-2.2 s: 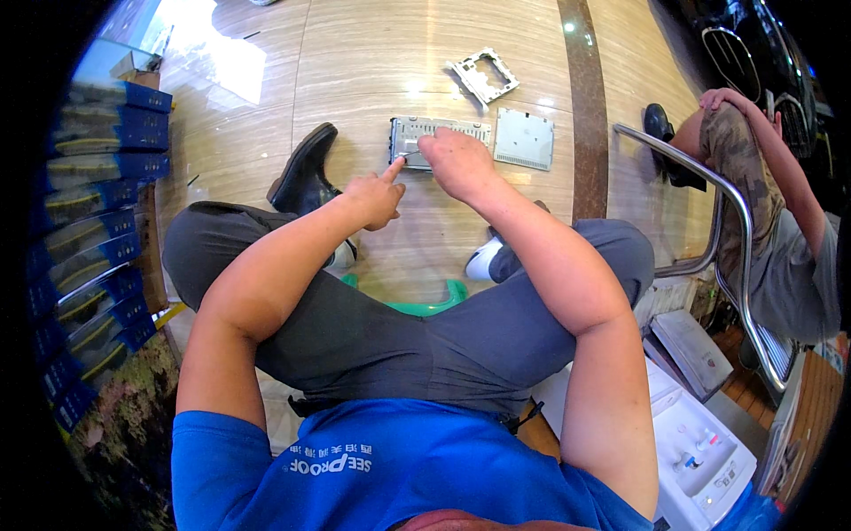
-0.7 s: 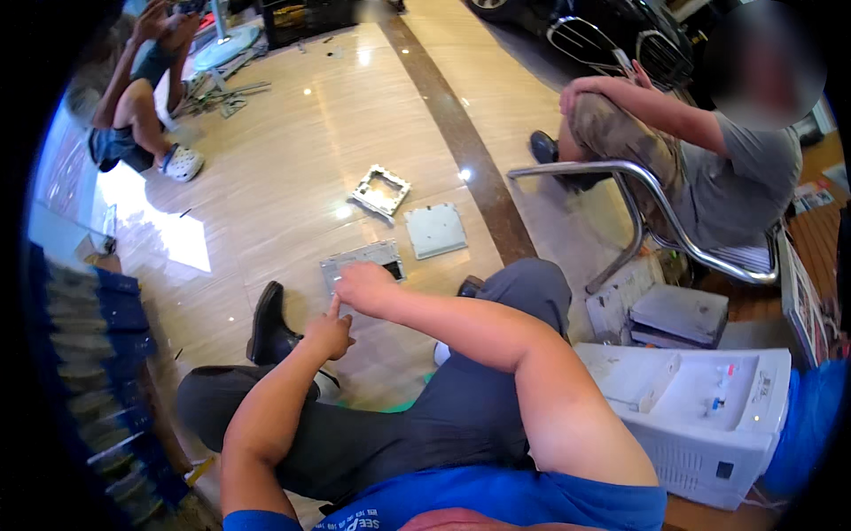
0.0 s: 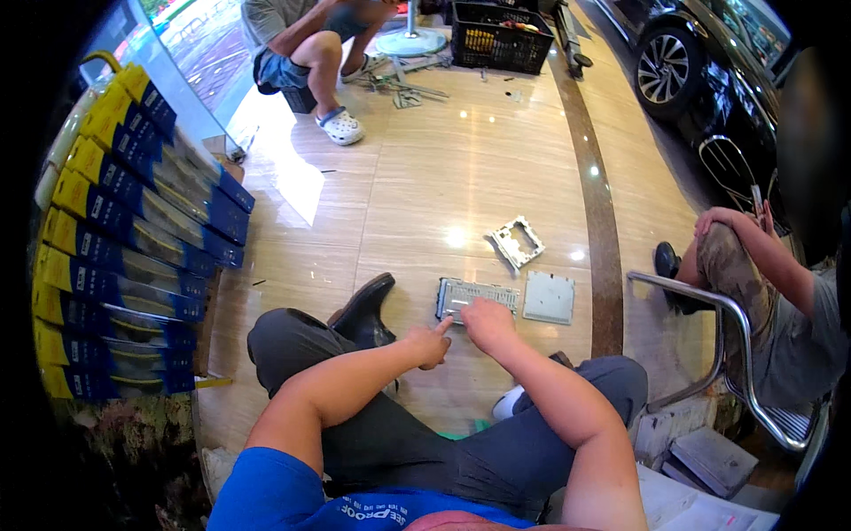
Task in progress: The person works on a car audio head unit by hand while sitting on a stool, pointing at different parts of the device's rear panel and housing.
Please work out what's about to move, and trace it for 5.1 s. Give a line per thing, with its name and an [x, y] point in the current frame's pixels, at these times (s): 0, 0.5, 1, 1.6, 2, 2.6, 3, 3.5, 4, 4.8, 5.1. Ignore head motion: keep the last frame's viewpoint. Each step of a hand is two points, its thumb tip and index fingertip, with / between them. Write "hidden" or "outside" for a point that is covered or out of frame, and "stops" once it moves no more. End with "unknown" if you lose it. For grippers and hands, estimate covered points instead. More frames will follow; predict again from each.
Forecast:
green and black handled screwdriver: [457, 312] [461, 312] [464, 313] [464, 314] [462, 310] [509, 283] [551, 258] [576, 265] [558, 260] [625, 305] [632, 316]
left hand: [439, 360]/[442, 343] [439, 363]/[443, 347] [439, 365]/[442, 348] [440, 364]/[442, 347] [438, 362]/[442, 343] [430, 356]/[437, 335] [432, 359]/[441, 337] [477, 310]/[504, 249] unknown
right hand: [469, 319]/[470, 318] [477, 320]/[476, 318] [480, 323]/[478, 319] [478, 322]/[479, 322] [477, 320]/[477, 317] [514, 283]/[516, 284] [551, 267]/[553, 263] [577, 266]/[579, 259] [575, 267]/[573, 257] [640, 296]/[631, 289] [640, 303]/[634, 294]

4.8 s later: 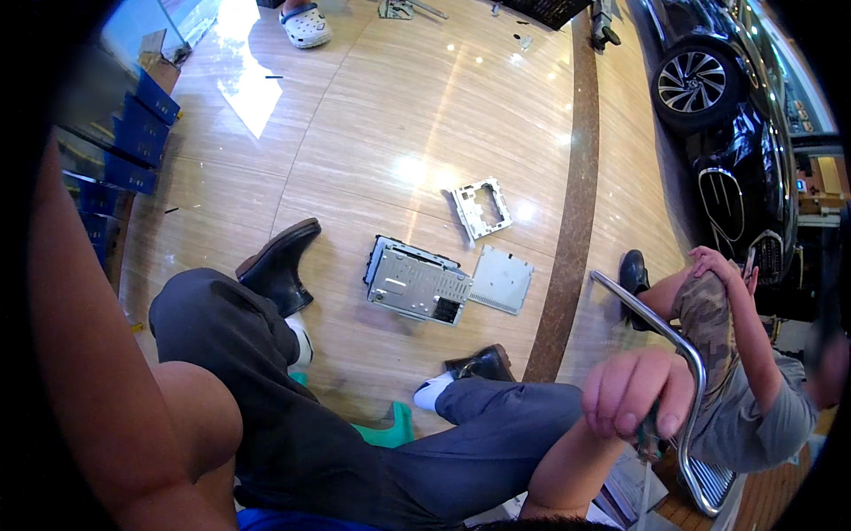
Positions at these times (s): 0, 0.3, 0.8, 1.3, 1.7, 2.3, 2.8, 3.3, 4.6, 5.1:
green and black handled screwdriver: [648, 449] [655, 485] [619, 462] [616, 475] [639, 493] [633, 491] [648, 496] [506, 316] [579, 283] hidden
right hand: [668, 439]/[666, 437] [669, 462]/[672, 462] [640, 463]/[639, 457] [641, 466]/[635, 468] [647, 474]/[652, 479] [637, 489]/[634, 495] [643, 475]/[651, 487] [536, 339]/[529, 321] [589, 294]/[582, 287] [604, 322]/[598, 310]

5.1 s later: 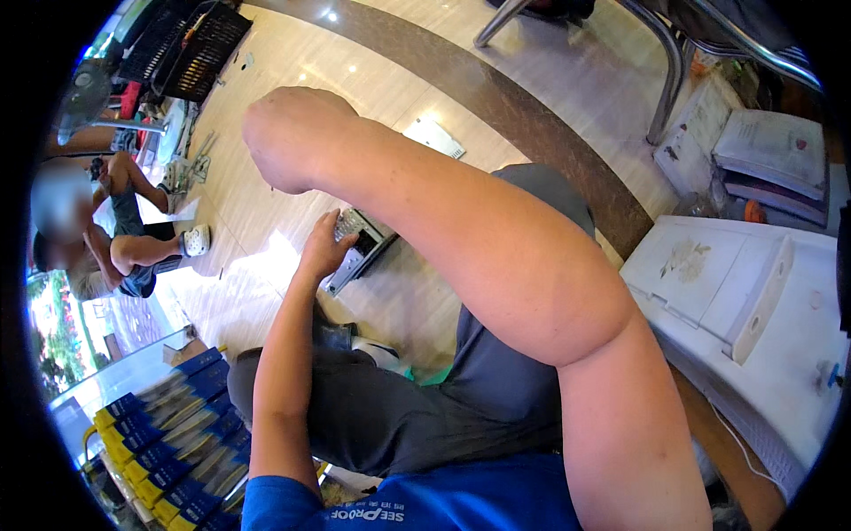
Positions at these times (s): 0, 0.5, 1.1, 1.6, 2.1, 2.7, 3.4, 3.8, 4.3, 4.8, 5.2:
silver metal car audio head unit: [356, 248] [344, 249] [337, 243] [330, 253] [328, 255] [322, 265] [320, 264] [317, 264] [327, 264] [343, 257] [343, 257]
green and black handled screwdriver: hidden hidden [276, 175] [278, 193] [282, 200] [281, 210] [282, 215] [275, 213] [270, 211] [276, 203] [268, 208]
left hand: [348, 238]/[333, 212] [370, 258]/[355, 214] [340, 286]/[305, 250] [330, 297]/[287, 265] [333, 299]/[281, 269] [328, 308]/[275, 283] [324, 301]/[271, 279] [323, 299]/[271, 283] [358, 294]/[303, 301] [380, 294]/[327, 298] [350, 291]/[330, 292]
right hand: [284, 161]/[280, 161] [289, 161]/[282, 158] [283, 153]/[288, 156] [276, 183]/[285, 179] [279, 185]/[291, 184] [275, 198]/[283, 194] [277, 203]/[285, 197] [272, 201]/[279, 194] [268, 201]/[274, 190] [273, 193]/[280, 188] [266, 198]/[272, 188]

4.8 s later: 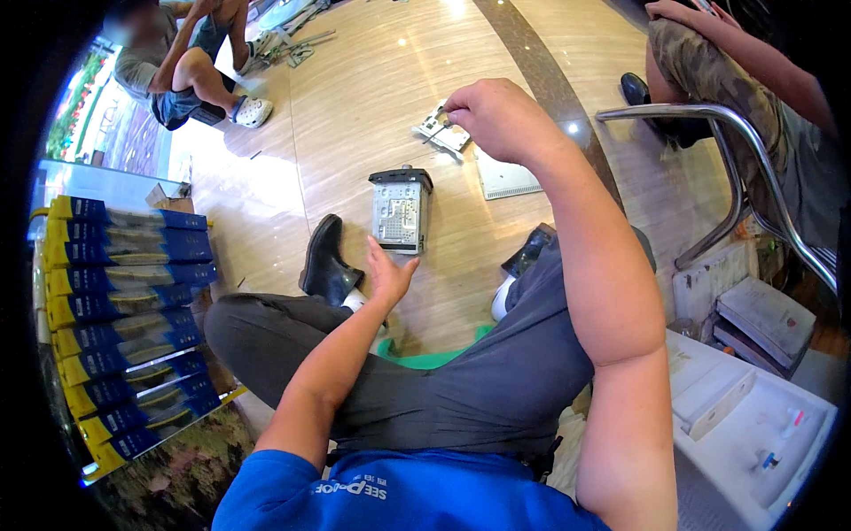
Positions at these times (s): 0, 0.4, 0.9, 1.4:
green and black handled screwdriver: [445, 123] [439, 121] [446, 130] [465, 120]
left hand: [414, 261]/[364, 235] [388, 242]/[365, 232] [382, 209]/[378, 213] [405, 218]/[395, 221]
right hand: [455, 115]/[454, 115] [450, 113]/[451, 110] [460, 122]/[460, 119] [478, 112]/[475, 111]

